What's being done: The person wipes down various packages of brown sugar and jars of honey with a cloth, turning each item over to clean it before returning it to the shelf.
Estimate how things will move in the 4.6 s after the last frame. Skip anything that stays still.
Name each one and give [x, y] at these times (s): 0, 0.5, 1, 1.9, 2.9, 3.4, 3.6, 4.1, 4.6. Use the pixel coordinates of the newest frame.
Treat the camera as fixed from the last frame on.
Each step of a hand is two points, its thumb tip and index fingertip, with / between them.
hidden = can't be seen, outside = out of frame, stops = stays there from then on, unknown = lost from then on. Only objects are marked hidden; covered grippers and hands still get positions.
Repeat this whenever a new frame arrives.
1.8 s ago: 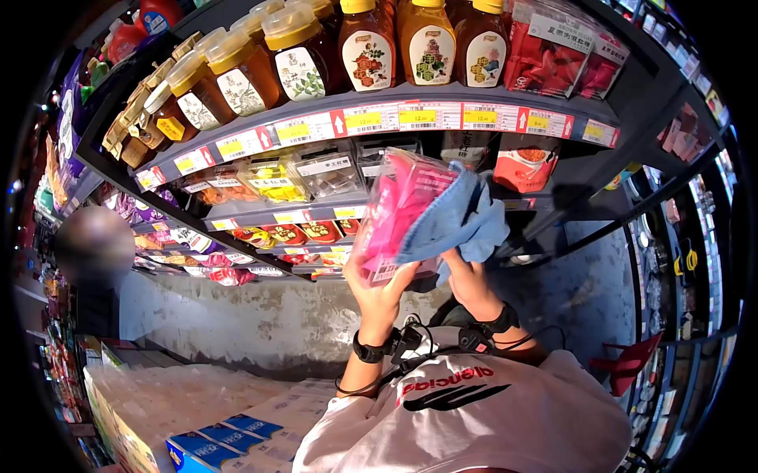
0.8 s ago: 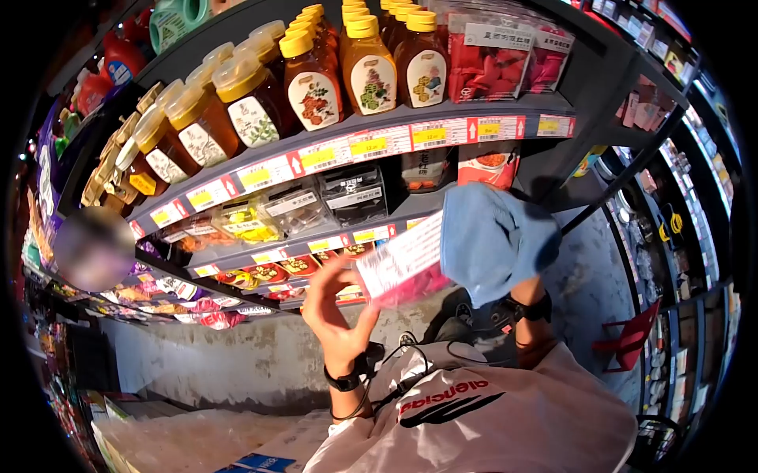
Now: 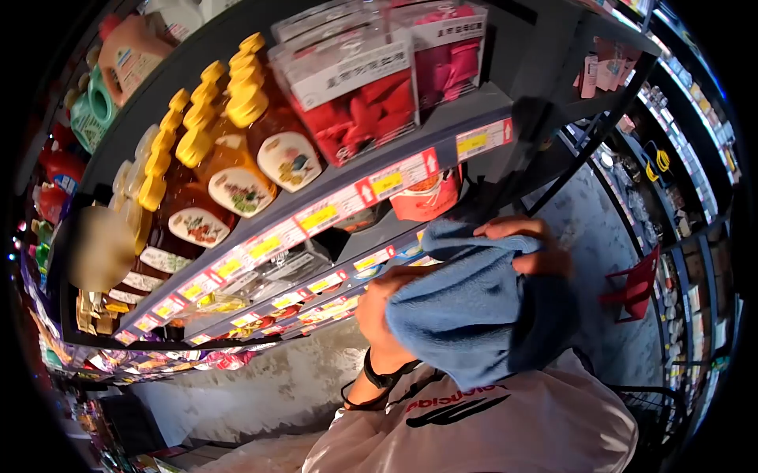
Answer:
clear box of pink brown sugar packets: [433, 283] [508, 230] [473, 47] [468, 69] stops
blue cleaning cloth: [480, 307] [583, 204] [578, 165] [582, 158] [460, 271] [358, 318] [340, 330] [294, 347] [295, 373]
dark honey squeeze bottle with yellow cap: [280, 144] [280, 144] [280, 144] [280, 144] [255, 293] [273, 363] [255, 376] [270, 396] [246, 383]
left hand: [443, 293]/[409, 279] [502, 183]/[461, 153] [489, 49]/[415, 2] [333, 134]/[318, 77] [249, 305]/[189, 332] [285, 366]/[249, 369] [255, 379]/[234, 385] [259, 396]/[248, 401] [243, 381]/[230, 384]
right hand: [505, 291]/[492, 250] [617, 157]/[588, 141] [572, 144]/[564, 139] [577, 131]/[575, 126] [486, 233]/[483, 215] [354, 294]/[338, 269] [333, 307]/[317, 282] [284, 348]/[267, 317] [270, 359]/[265, 342]

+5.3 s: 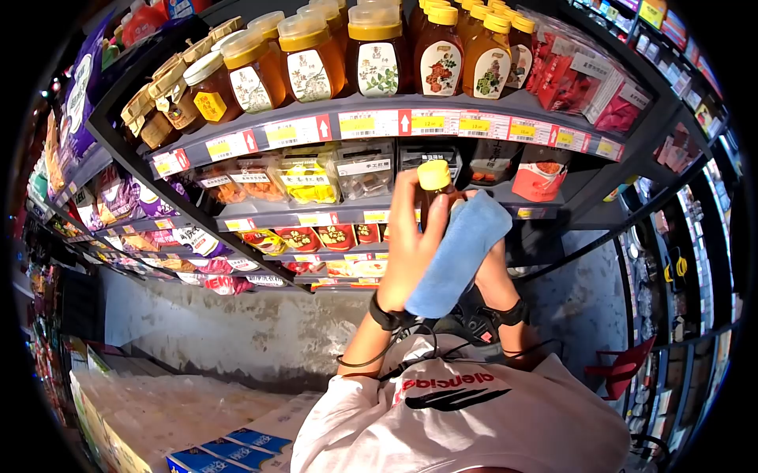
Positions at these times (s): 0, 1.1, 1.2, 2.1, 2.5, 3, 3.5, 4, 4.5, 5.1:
blue cleaning cloth: [462, 251] [526, 251] [531, 254] [532, 224] [568, 195] [562, 198] [553, 211] [520, 223] [521, 174] [415, 218]
dark honey squeeze bottle with yellow cap: [435, 203] [491, 220] [493, 226] [507, 104] [540, 77] [534, 73] stops
yellow-capped honey squeeze bottle with red fruit label: [438, 57] [438, 57] [438, 57] [438, 57] [438, 57] [438, 57] [437, 49] [427, 68] [485, 200] [381, 253]
left hand: [445, 195]/[434, 171] [509, 244]/[490, 179] [513, 248]/[494, 186] [527, 104]/[493, 80] [547, 91]/[541, 58] [530, 80]/[534, 41] [468, 53]/[453, 2] [462, 65]/[432, 28] [536, 188]/[500, 173] [405, 230]/[392, 218]
right hand: [443, 223]/[448, 204] [493, 199]/[505, 184] [503, 196]/[515, 182] [525, 214]/[530, 189] [556, 192]/[556, 170] [550, 196]/[545, 174] [534, 200]/[520, 190] [519, 208]/[506, 208] [516, 153]/[508, 144] [392, 211]/[381, 193]

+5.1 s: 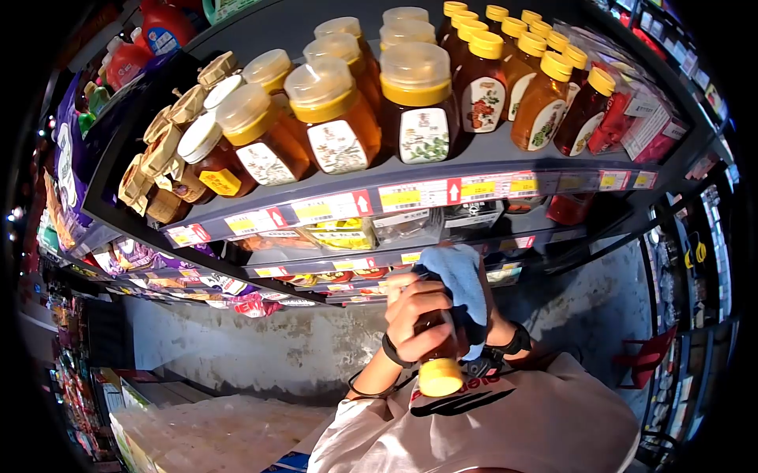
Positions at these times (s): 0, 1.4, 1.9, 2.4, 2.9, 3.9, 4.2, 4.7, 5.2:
blue cleaning cloth: [462, 284] [563, 301] [519, 303] [525, 298] [576, 332] [565, 300] [550, 286] [541, 283] [544, 281]
yellow-capped honey squeeze bottle with red fruit label: [436, 337] [521, 285] [507, 250] [510, 262] [526, 298] [494, 156] [504, 119] [508, 114] [501, 114]
left hand: [461, 323]/[451, 320] [575, 318]/[484, 223] [518, 285]/[519, 230] [514, 297]/[518, 259] [534, 314]/[517, 289] [530, 180]/[522, 139] [526, 142]/[510, 105] [520, 128]/[535, 66] [529, 100]/[530, 60]
right hand: [439, 279]/[425, 257] [514, 291]/[529, 254] [493, 275]/[493, 241] [527, 281]/[507, 246] [588, 287]/[559, 236] [559, 276]/[550, 245] [539, 270]/[535, 244] [536, 263]/[529, 247] [542, 265]/[532, 248]

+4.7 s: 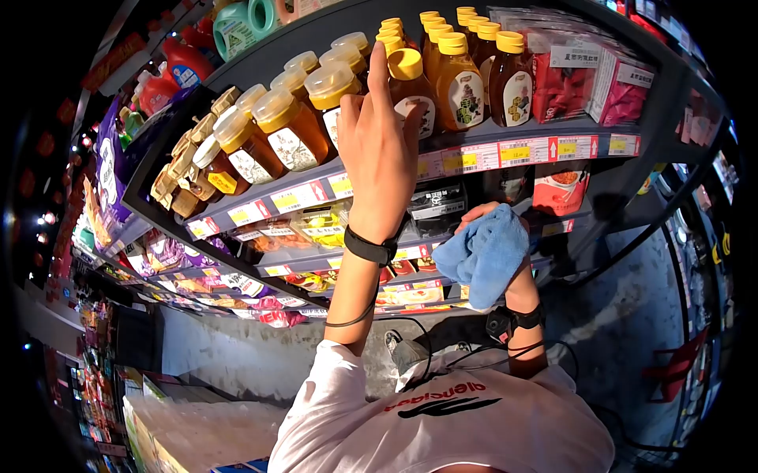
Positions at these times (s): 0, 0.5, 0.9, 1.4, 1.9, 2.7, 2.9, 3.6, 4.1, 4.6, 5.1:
blue cleaning cloth: [484, 253] [488, 252] [484, 260] [475, 264] [484, 253] [481, 252] [478, 253] [475, 273] [478, 280] [481, 259] [481, 267]
dark honey jar with clear lid and green floral label: [335, 101] [335, 101] [335, 101] [339, 102] [334, 116] [325, 147] [295, 189] [417, 264] [419, 284] [444, 305] [448, 307]
left hand: [416, 104]/[384, 49] [412, 78]/[392, 46] [404, 70]/[388, 51] [371, 98]/[312, 61] [374, 118]/[266, 106] [365, 141]/[286, 135] [329, 191]/[237, 172] [456, 285]/[394, 225] [458, 302]/[420, 244] [450, 285]/[435, 269] [456, 301]/[432, 290]
right hand: [471, 230]/[468, 218] [477, 232]/[471, 219] [466, 243]/[462, 234] [477, 242]/[468, 230] [494, 223]/[492, 202] [506, 217]/[492, 201] [504, 212]/[488, 199] [448, 249]/[455, 225] [435, 269]/[450, 232] [450, 257]/[443, 237] [468, 243]/[447, 237]

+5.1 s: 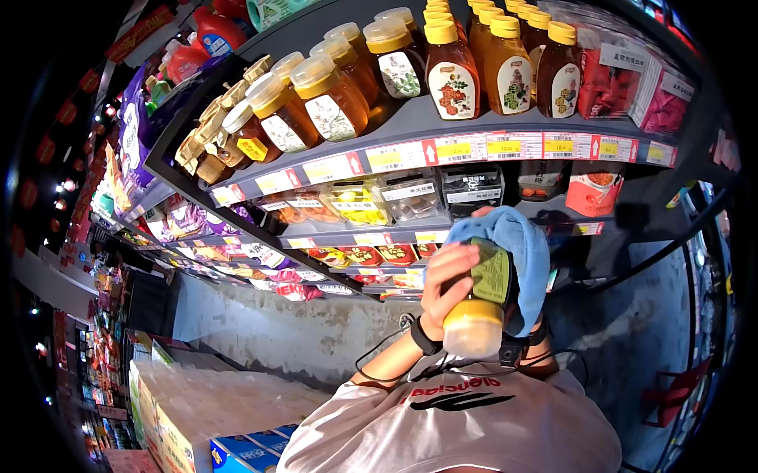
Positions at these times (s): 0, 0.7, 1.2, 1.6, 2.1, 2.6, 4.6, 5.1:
blue cleaning cloth: [519, 258] [505, 302] [503, 276] [547, 263] [543, 284] [562, 258] [549, 228] [536, 236]
dark honey jar with clear lid and green floral label: [481, 296] [447, 299] [441, 309] [481, 241] [499, 283] [536, 221] [389, 82] [389, 82]
left hand: [490, 291]/[469, 277] [491, 316]/[449, 250] [482, 331]/[463, 258] [516, 289]/[432, 192] [500, 320]/[514, 252] [549, 261]/[524, 168] [342, 64]/[325, 28] [354, 92]/[308, 63]
right hand: [507, 231]/[487, 223] [469, 274]/[475, 233] [474, 238]/[471, 217] [522, 233]/[533, 194] [492, 262]/[500, 216] [489, 236]/[514, 193] [550, 230]/[549, 203] [539, 206]/[560, 181]

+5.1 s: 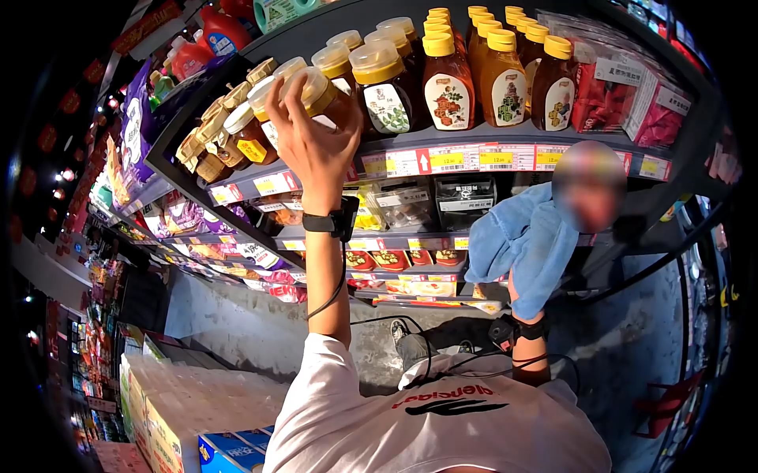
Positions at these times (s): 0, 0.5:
blue cleaning cloth: [525, 246] [482, 250]
amber honey jar with clear lid and white label: [322, 106] [301, 170]
left hand: [352, 100]/[309, 71] [354, 159]/[266, 173]
right hand: [529, 216]/[551, 193] [474, 228]/[500, 197]

